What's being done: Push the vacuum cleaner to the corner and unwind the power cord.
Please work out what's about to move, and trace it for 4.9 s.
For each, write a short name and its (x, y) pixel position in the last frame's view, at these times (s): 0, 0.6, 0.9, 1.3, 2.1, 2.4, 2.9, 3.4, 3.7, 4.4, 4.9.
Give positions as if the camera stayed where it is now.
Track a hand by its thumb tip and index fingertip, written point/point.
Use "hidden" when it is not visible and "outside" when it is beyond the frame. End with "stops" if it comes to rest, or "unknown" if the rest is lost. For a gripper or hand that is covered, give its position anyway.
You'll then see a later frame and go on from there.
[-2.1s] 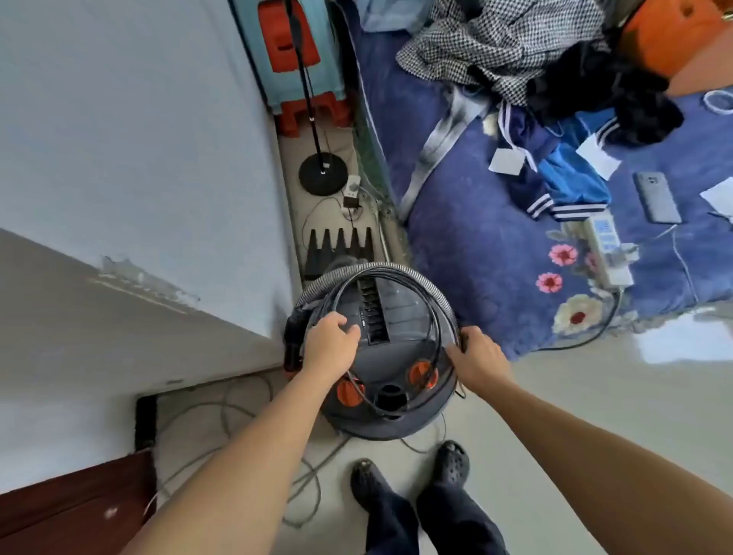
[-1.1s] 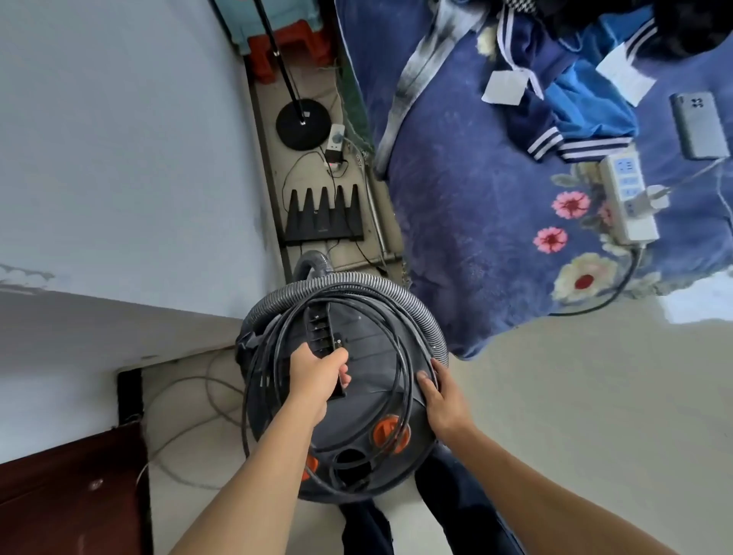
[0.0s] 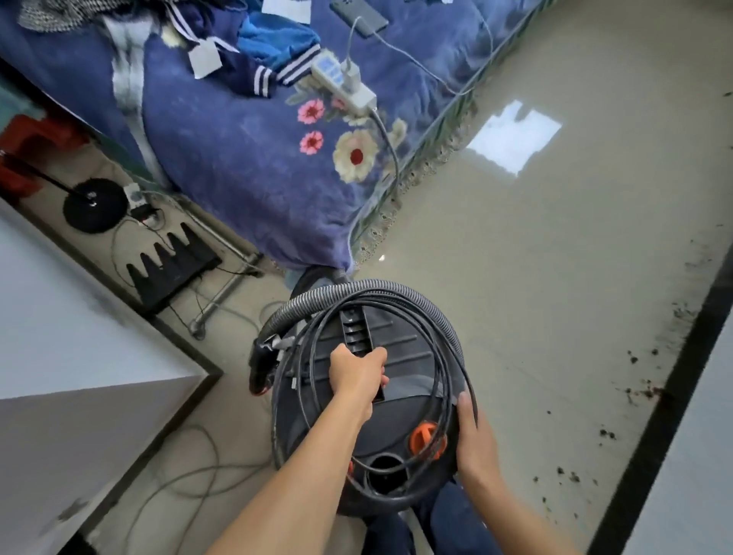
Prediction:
gray canister vacuum cleaner: (366, 398) (468, 325) (504, 273) (573, 186) (662, 22) outside outside outside outside outside outside
black power cord with plug: (372, 378) (489, 302) (531, 250) (604, 161) outside outside outside outside outside outside outside
gray ribbed vacuum hose with nozzle: (361, 287) (503, 222) (556, 175) (621, 86) outside outside outside outside outside outside outside
left hand: (380, 360)/(370, 357) (504, 286)/(489, 284) (544, 229)/(523, 231) (612, 142)/(603, 145) outside outside outside outside outside outside outside
right hand: (462, 386)/(451, 388) (570, 362)/(550, 364) (606, 308)/(585, 311) (676, 206)/(647, 214) outside/(731, 40) outside outside outside outside outside outside

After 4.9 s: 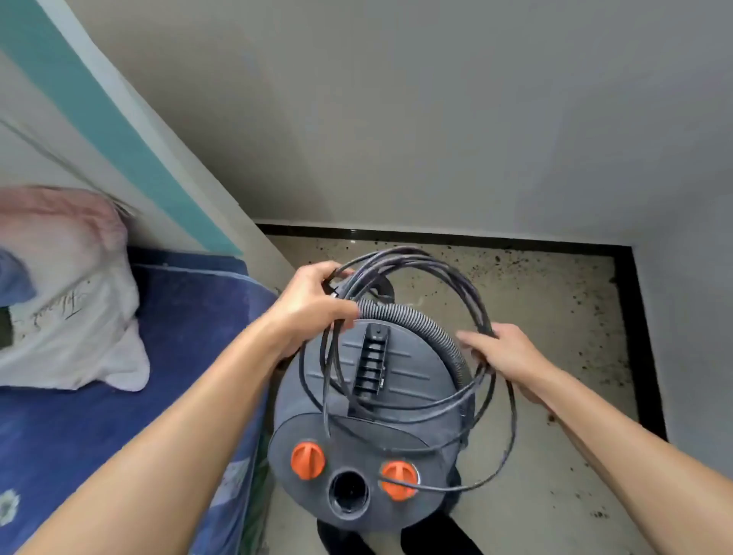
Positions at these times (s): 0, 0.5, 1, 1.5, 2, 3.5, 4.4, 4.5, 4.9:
black power cord with plug: (410, 343) (612, 306) (643, 362) (577, 337) (611, 336) (500, 318) (543, 302) (564, 301) (598, 322)
left hand: (355, 317)/(357, 286) (498, 267)/(477, 246) (504, 434)/(494, 388) (498, 334)/(495, 265) (563, 342)/(559, 345) (436, 292)/(468, 281) (476, 256)/(480, 277) (517, 260)/(495, 298) (537, 308)/(527, 324)
right hand: (455, 335)/(462, 345) (729, 261)/outside outside (671, 331)/(679, 341) (673, 324)/(643, 347) (532, 348)/(505, 376) outside outside outside

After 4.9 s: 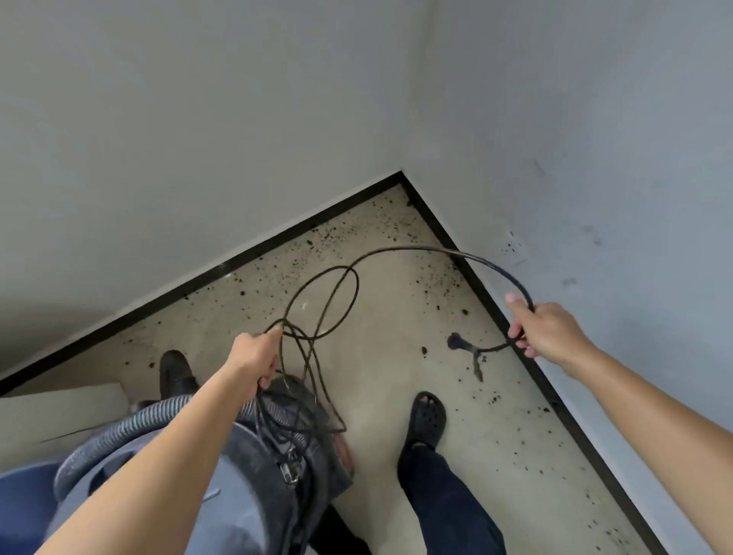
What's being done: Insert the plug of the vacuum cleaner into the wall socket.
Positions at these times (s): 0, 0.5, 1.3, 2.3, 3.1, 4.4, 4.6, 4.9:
black power cord with plug: (326, 309) (373, 335) (400, 326) (424, 295) (398, 309) (398, 299) (393, 298) (380, 314)
left hand: (280, 324)/(279, 346) (350, 314)/(349, 327) (418, 301)/(416, 304) (449, 284)/(448, 282) (402, 298)/(400, 302) (404, 291)/(404, 289) (386, 296)/(391, 298) (377, 323)/(382, 319)
right hand: (511, 290)/(512, 338) (546, 319)/(552, 313) (460, 367)/(450, 369) (447, 333)/(446, 326) (512, 260)/(500, 265) (507, 256)/(499, 255) (514, 254)/(503, 257) (428, 296)/(426, 318)

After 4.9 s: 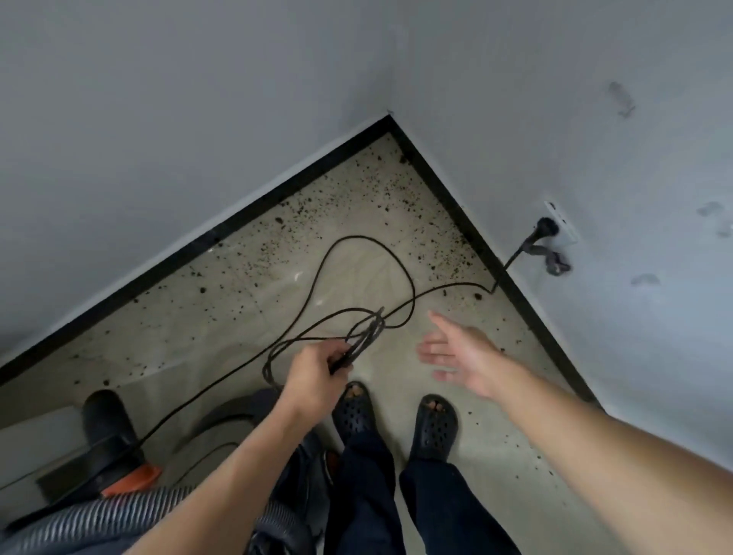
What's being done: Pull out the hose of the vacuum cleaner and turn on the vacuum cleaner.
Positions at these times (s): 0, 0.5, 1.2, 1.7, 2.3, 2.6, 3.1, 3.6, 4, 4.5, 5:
gray canister vacuum cleaner: (235, 498) outside outside outside outside outside stops
black power cord with plug: (361, 320) (391, 359) (343, 443) (321, 484) outside stops
gray ribbed vacuum hose with nozzle: (114, 515) (114, 515) outside outside outside outside outside outside outside hidden hidden
left hand: (347, 365)/(355, 356) outside outside outside outside outside outside outside outside unknown
right hand: (423, 314)/(421, 342) (347, 390)/(348, 406) (285, 551)/outside outside outside outside outside outside outside unknown

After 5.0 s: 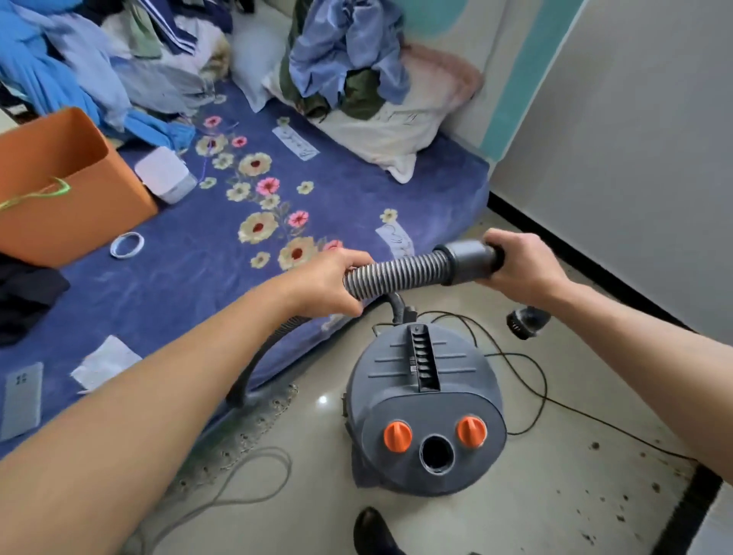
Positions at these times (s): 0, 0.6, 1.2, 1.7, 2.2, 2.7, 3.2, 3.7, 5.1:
gray canister vacuum cleaner: (424, 406) (423, 400) (424, 452) (333, 503) (358, 480) stops
gray ribbed vacuum hose with nozzle: (395, 275) (448, 262) (532, 232) (677, 260) (546, 286) (471, 365) (599, 207) (710, 159) (572, 388)
left hand: (355, 311)/(369, 293) (443, 347)/(409, 344) (435, 421)/(429, 404) (336, 478)/(339, 441) (406, 456)/(390, 396) (430, 313)/(425, 332) (580, 232)/(591, 218) (647, 122)/(668, 111) (442, 394)/(430, 375)
right hand: (473, 277)/(487, 261) (556, 299)/(564, 293) (649, 293)/(661, 296) outside (577, 369)/(589, 378) (587, 406)/(570, 376) (637, 315)/(665, 264) (721, 225)/(726, 220) (550, 284)/(557, 282)

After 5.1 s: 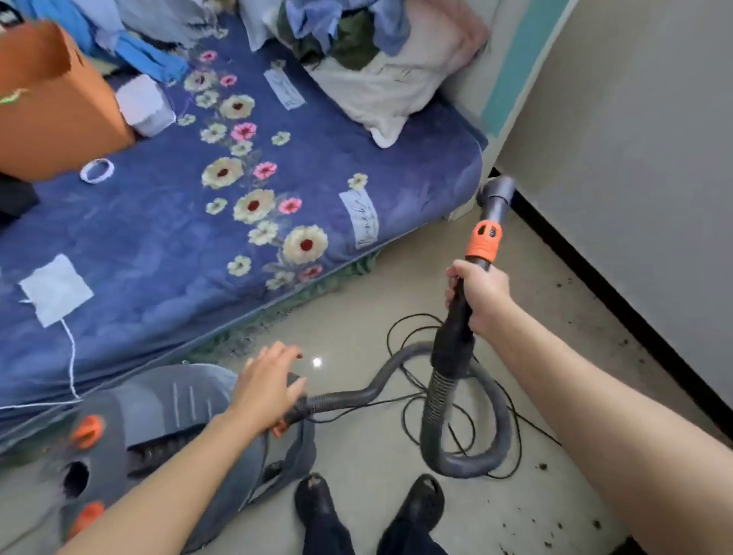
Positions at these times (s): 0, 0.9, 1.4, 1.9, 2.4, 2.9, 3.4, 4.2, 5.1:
gray ribbed vacuum hose with nozzle: (441, 395) (282, 417) (264, 408) (266, 406) (284, 396) (286, 388) (276, 380) (275, 381) (285, 398)
left hand: (306, 377)/(302, 355) (70, 546)/(51, 544) (68, 527)/outside (62, 544)/(63, 543) (68, 547)/(46, 553) (66, 544)/outside (76, 443)/(64, 459) (65, 435)/(72, 462) (64, 530)/(78, 549)
right hand: (448, 276)/(455, 274) (134, 472)/(166, 457) (152, 452)/(183, 435) (148, 456)/(176, 440) (150, 455)/(183, 438) stops

